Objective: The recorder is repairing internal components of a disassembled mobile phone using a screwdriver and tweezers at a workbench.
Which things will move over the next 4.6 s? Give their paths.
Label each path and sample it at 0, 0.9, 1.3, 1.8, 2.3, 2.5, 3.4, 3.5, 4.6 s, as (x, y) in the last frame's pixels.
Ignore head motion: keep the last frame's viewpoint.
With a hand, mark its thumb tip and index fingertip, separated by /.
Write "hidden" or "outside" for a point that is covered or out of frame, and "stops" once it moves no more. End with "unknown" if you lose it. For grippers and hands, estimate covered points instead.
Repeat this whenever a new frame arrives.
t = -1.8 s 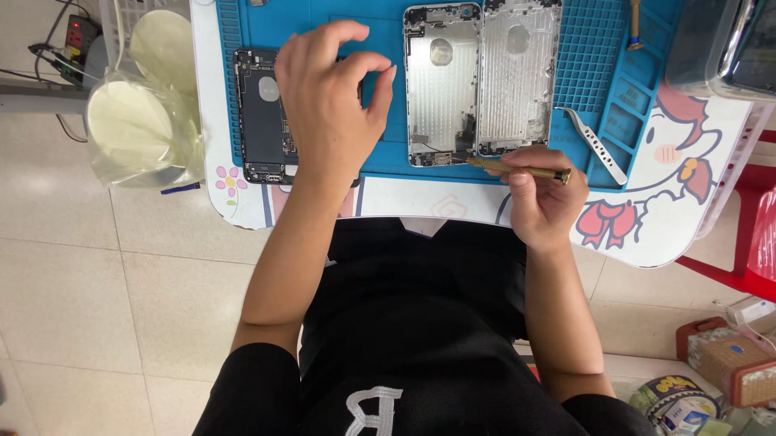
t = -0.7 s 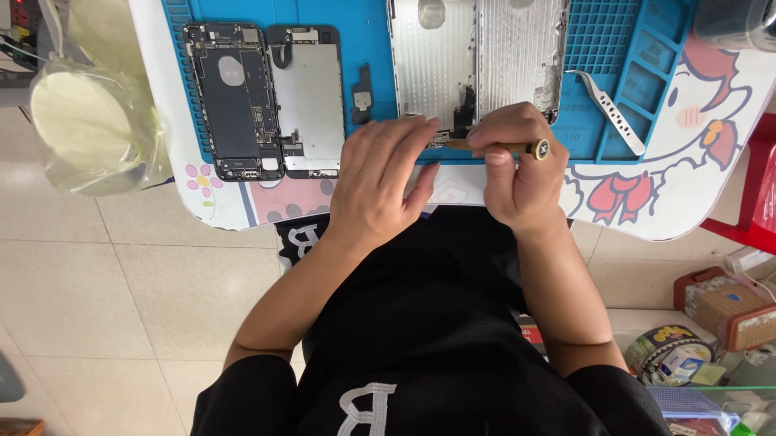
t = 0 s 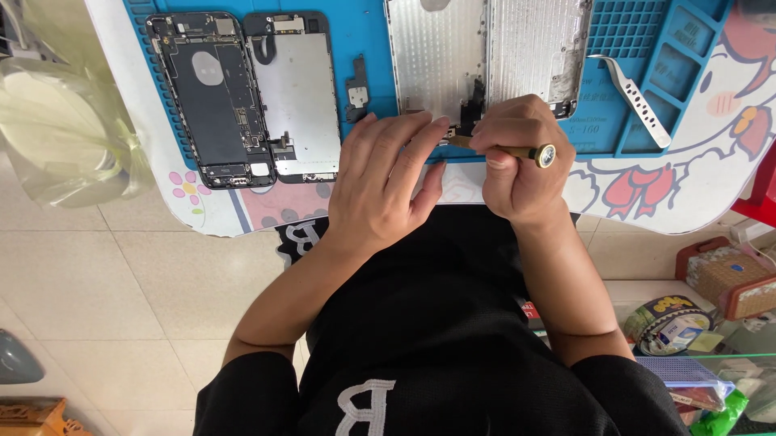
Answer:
gold precision screwdriver: (503, 149) (451, 152) (452, 153) (453, 154) hidden hidden (485, 154) (524, 159) (517, 164)
left hand: (439, 162)/(439, 119) (442, 168)/(441, 121) (440, 172)/(432, 133) (441, 172)/(440, 124) (441, 172)/(433, 133) (436, 177)/(434, 132) (442, 168)/(439, 123) (447, 171)/(438, 125) (449, 175)/(437, 165)
right hand: (488, 149)/(485, 140) (460, 162)/(487, 158) (466, 180)/(436, 141) (464, 174)/(480, 147) (457, 180)/(424, 146) (438, 188)/(432, 143) (501, 159)/(516, 156) (514, 162)/(528, 149) (509, 163)/(518, 152)

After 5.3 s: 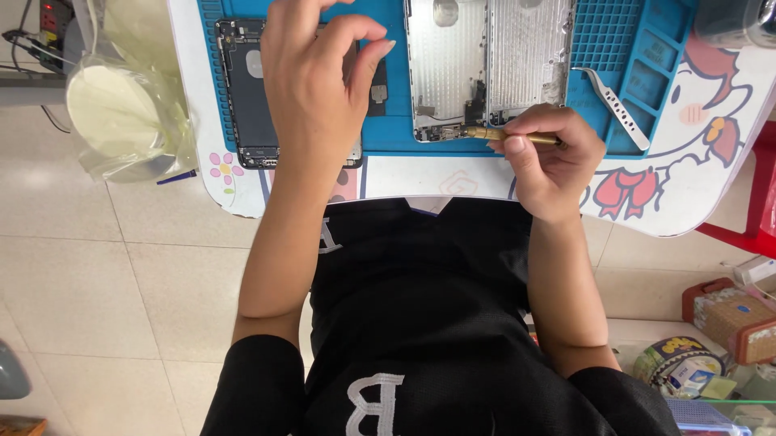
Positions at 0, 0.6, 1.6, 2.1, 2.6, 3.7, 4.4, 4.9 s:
gold precision screwdriver: (512, 136) (497, 147) (500, 143) (498, 143) (497, 143) (516, 128) stops
left hand: (388, 44)/(370, 41) (386, 30)/(380, 20) (346, 56)/(373, 46) (337, 56)/(375, 19) (344, 58)/(384, 15) (445, 137)/(432, 133) (445, 133)/(435, 131) (428, 132)/(416, 127)
right hand: (512, 133)/(518, 128) (487, 144)/(496, 140) (495, 141)/(503, 135) (490, 139)/(499, 136) (490, 141)/(500, 137) (520, 127)/(528, 120) stops

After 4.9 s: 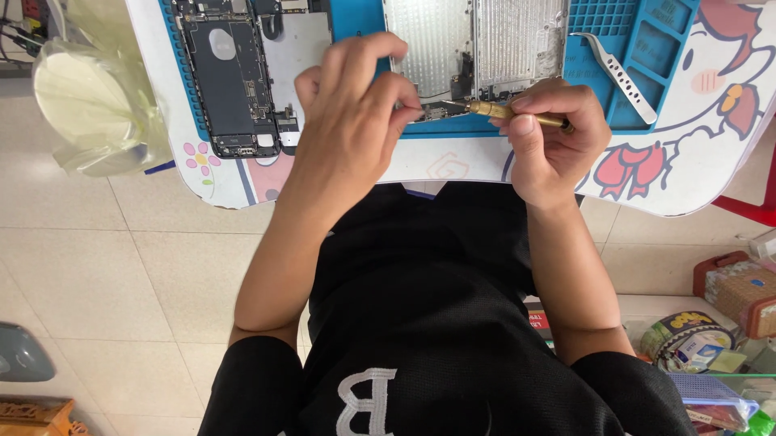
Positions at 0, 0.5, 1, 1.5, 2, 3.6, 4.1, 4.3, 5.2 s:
gold precision screwdriver: (514, 115) (506, 114) (503, 114) (504, 120) (506, 120) (500, 120) stops
left hand: (421, 116)/(406, 112) outside outside/(327, 2) outside outside outside outside/(323, 1) outside outside
right hand: (519, 114)/(530, 103) (511, 113)/(521, 104) (507, 114)/(517, 105) (508, 117)/(516, 108) (508, 118)/(517, 109) (501, 119)/(510, 111) stops

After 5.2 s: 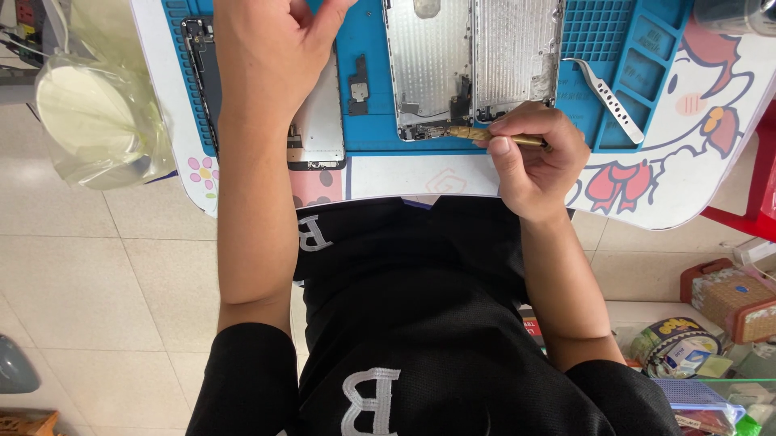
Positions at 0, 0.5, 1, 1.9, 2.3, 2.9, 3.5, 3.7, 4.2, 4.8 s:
left hand: outside/(320, 15) outside/(320, 10) outside/(315, 6) outside outside/(316, 1) (338, 0)/(320, 2) (344, 5)/(327, 8) (350, 8)/(333, 3) (354, 20)/(351, 1) (349, 29)/(349, 14)

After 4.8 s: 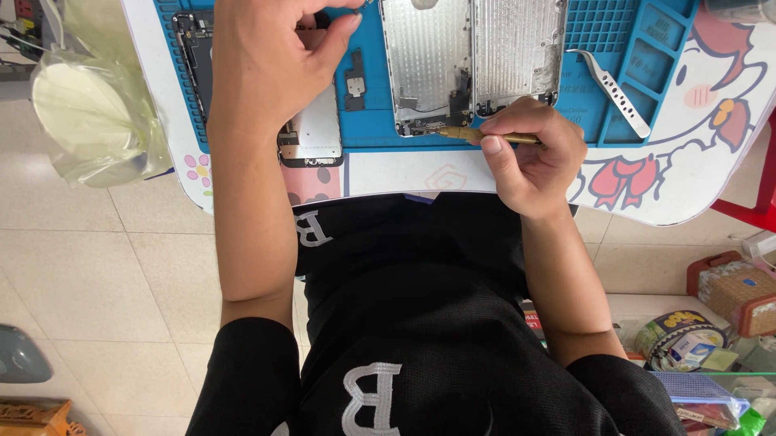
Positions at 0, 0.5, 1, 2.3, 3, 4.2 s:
gold precision screwdriver: (490, 136) (499, 131) (504, 120) (513, 140) (512, 137) (474, 133)
left hand: (347, 20)/(346, 4) (324, 13)/outside (327, 9)/outside (437, 147)/(446, 125) (442, 146)/(442, 100) (438, 148)/(440, 104)
right hand: (487, 133)/(497, 128) (498, 129)/(508, 121) (509, 121)/(517, 115) (499, 137)/(504, 128) (493, 129)/(500, 125) (471, 144)/(463, 109)

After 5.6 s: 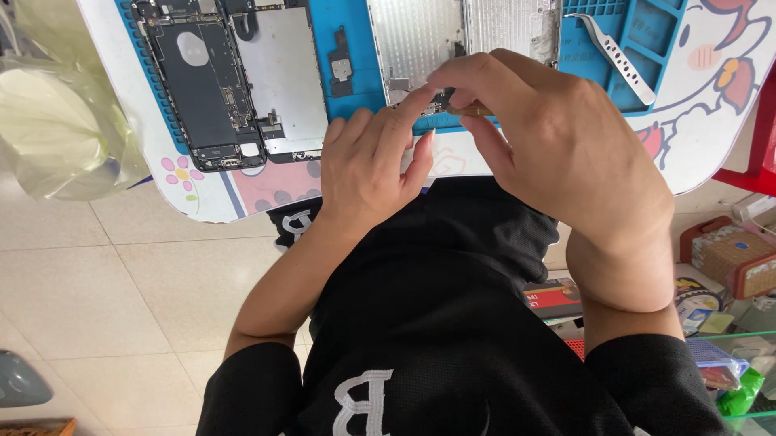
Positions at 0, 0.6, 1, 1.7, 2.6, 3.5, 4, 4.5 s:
gold precision screwdriver: (475, 110) (495, 107) (526, 104) (513, 113) (504, 93) (507, 91) (516, 85) (508, 91)
left hand: (425, 130)/(425, 83) (427, 127)/(425, 78) (436, 136)/(423, 91) (431, 139)/(418, 128) outside (331, 14)/(323, 0) (407, 123)/(406, 99) (414, 115)/(412, 64)
right hand: (463, 117)/(450, 80) (477, 111)/(455, 54) (497, 116)/(527, 35) (492, 123)/(516, 41) (488, 91)/(520, 87) (494, 87)/(539, 70) (496, 89)/(563, 44) (517, 89)/(550, 60)

